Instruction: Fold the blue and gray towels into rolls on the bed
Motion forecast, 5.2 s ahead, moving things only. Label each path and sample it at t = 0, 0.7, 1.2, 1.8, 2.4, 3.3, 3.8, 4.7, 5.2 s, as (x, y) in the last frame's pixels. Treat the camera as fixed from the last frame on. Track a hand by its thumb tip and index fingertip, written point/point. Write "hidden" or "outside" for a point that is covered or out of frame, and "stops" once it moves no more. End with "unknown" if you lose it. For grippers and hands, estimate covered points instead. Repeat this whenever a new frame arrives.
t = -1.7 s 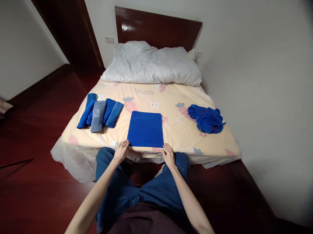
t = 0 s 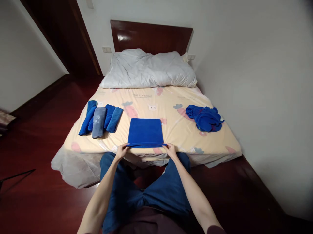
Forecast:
left hand: (129, 146)/(131, 144) (129, 142)/(130, 143) (129, 141)/(129, 143) (129, 140)/(129, 144) (129, 140)/(129, 143) (133, 149)/(137, 141) (128, 146)/(134, 139) (128, 139)/(129, 139) (128, 139)/(129, 139)

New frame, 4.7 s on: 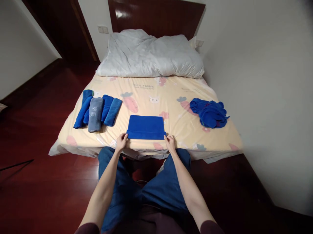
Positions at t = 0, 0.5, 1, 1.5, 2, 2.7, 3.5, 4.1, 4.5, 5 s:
left hand: (127, 134)/(128, 135) (127, 134)/(127, 134) (128, 134)/(127, 133) (122, 131)/(123, 132) (133, 141)/(137, 132) (127, 137)/(130, 133) (127, 132)/(127, 134) (128, 132)/(127, 135) (128, 133)/(126, 133) (130, 135)/(132, 132)
right hand: (165, 136)/(165, 139) (165, 136)/(165, 139) (164, 136)/(165, 139) (171, 134)/(169, 136) (159, 141)/(156, 134) (167, 140)/(162, 134) (165, 134)/(164, 137) (165, 135)/(165, 137) (165, 135)/(166, 136) (163, 138)/(161, 132)

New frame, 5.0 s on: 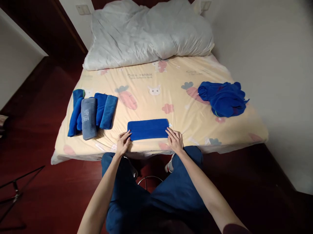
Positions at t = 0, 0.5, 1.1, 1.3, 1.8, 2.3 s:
blue towel: (148, 129) (147, 130) (147, 134) stops
left hand: (130, 138)/(132, 134) (128, 138)/(129, 134) (125, 135)/(127, 134) (125, 135)/(128, 135) (125, 135)/(125, 131) (125, 134)/(125, 132)
right hand: (169, 137)/(165, 130) (171, 138)/(166, 132) (169, 132)/(170, 130) (169, 133)/(170, 132) stops

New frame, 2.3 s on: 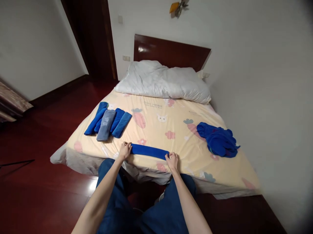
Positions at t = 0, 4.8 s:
blue towel: (149, 151) (133, 122)
left hand: (132, 145)/(132, 143) (136, 129)/(138, 127)
right hand: (168, 153)/(170, 156) (127, 143)/(127, 139)

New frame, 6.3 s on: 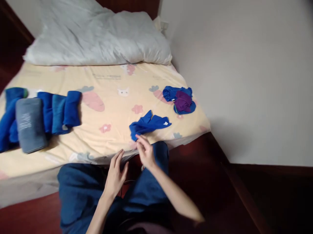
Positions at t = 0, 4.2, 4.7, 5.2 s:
blue towel: (148, 124) (141, 120) (135, 113) (139, 123)
left hand: (126, 163)/(124, 151) outside/(12, 106) (67, 138)/(72, 134) (81, 153)/(84, 149)

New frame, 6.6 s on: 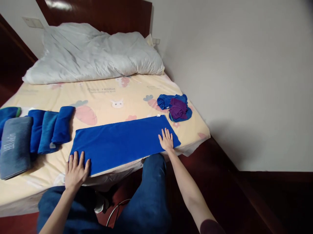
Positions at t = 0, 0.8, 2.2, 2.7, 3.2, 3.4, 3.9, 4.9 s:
blue towel: (126, 142) (126, 142) (126, 142) (126, 142) (126, 142) (126, 142) (134, 138) (130, 135)
left hand: (88, 161)/(82, 152) (103, 138)/(97, 131) (108, 220)/(112, 202) (112, 220)/(117, 212) unknown
right hand: (160, 135)/(163, 129) (146, 128)/(149, 122) (157, 160)/(156, 155) (140, 170)/(139, 165) (138, 162)/(137, 159) (138, 158)/(136, 158) (138, 158)/(136, 158) (145, 156)/(142, 160)

